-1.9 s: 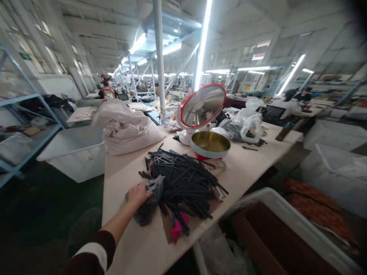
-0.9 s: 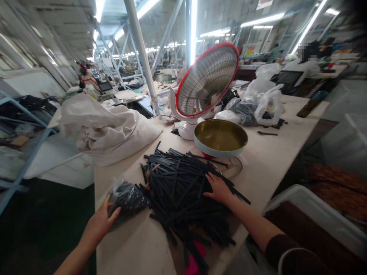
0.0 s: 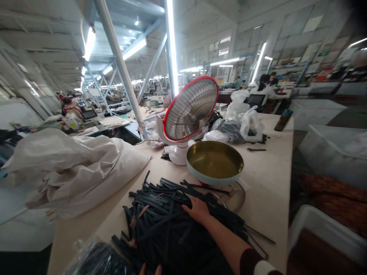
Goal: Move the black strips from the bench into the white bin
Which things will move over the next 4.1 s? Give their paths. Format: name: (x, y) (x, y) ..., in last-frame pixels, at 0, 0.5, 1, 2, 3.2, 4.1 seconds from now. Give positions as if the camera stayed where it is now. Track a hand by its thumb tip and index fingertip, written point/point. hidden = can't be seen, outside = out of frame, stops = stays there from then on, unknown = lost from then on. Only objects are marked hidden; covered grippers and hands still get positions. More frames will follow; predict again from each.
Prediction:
right hand: (183, 206)/(191, 200) (215, 241)/(213, 214) (248, 245)/(250, 232) (255, 265)/(254, 259) (262, 266)/(261, 267) (266, 274)/(261, 266)

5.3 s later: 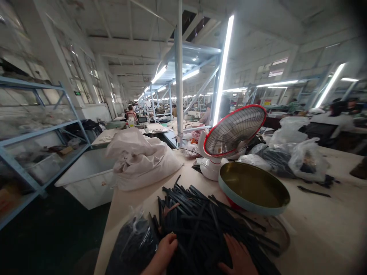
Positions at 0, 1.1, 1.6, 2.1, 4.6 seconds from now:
bundle of black strips: hidden (212, 266) (215, 274) outside hidden
right hand: (220, 261)/(224, 236) (212, 231)/(220, 225) (205, 238)/(210, 236) (208, 242)/(208, 246) unknown

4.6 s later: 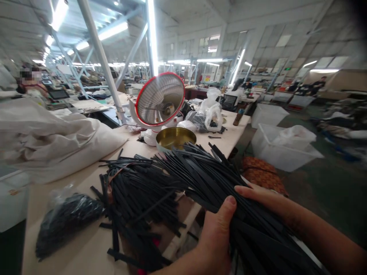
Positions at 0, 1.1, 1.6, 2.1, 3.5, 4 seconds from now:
bundle of black strips: (232, 199) (251, 210) (243, 208) (243, 208) hidden hidden
left hand: (228, 200)/(218, 186) (252, 211)/(250, 214) (220, 227)/(218, 224) (158, 224)/(159, 210) (123, 205)/(121, 203) (131, 193)/(128, 193)
right hand: (234, 188)/(223, 187) (253, 224)/(251, 216) (286, 228)/(289, 224) (234, 216)/(233, 210) (143, 188)/(154, 178) (139, 185)/(144, 182)

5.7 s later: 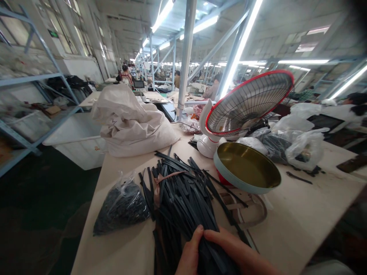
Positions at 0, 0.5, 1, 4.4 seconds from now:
bundle of black strips: (198, 225) (197, 242) (196, 234) outside
left hand: (201, 230)/(207, 231) outside/(204, 256) (195, 232)/(195, 231) outside
right hand: (206, 234)/(200, 227) outside/(208, 255) (200, 236)/(199, 229) outside

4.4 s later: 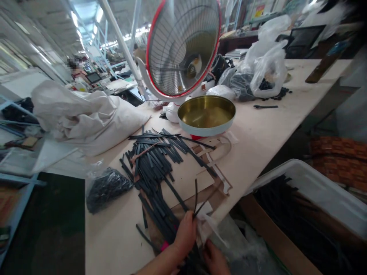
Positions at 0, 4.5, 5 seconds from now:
bundle of black strips: (174, 231) (180, 225) outside
single black strip: hidden (235, 225) outside
left hand: (195, 219)/(199, 216) (196, 247)/(193, 230) outside
right hand: (204, 248)/(200, 240) (252, 274)/(234, 252) outside

